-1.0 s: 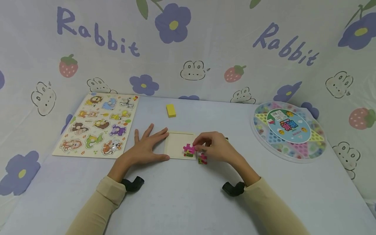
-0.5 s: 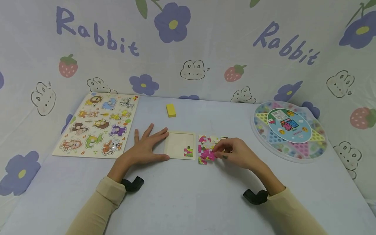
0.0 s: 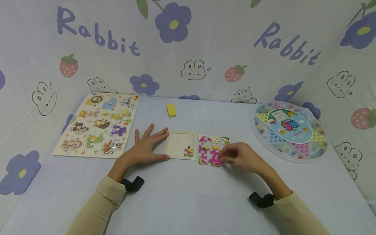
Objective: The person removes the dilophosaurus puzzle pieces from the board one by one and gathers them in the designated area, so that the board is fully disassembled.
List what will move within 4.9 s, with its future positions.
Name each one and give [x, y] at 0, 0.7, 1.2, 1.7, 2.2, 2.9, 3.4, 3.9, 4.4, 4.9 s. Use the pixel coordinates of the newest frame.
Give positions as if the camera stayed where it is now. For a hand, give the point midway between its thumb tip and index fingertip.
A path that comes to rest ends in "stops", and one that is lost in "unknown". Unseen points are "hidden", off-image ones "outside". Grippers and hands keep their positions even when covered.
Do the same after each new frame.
right hand: [220, 155] [218, 156] [218, 156] [218, 156] [219, 156] [219, 157] [214, 154] [197, 148] [192, 147] [192, 147]

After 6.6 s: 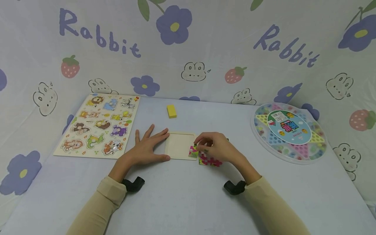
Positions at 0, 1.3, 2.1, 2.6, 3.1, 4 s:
green and pink jigsaw corner piece: [194, 151] [227, 163] stops
right hand: [198, 145] [228, 155] stops

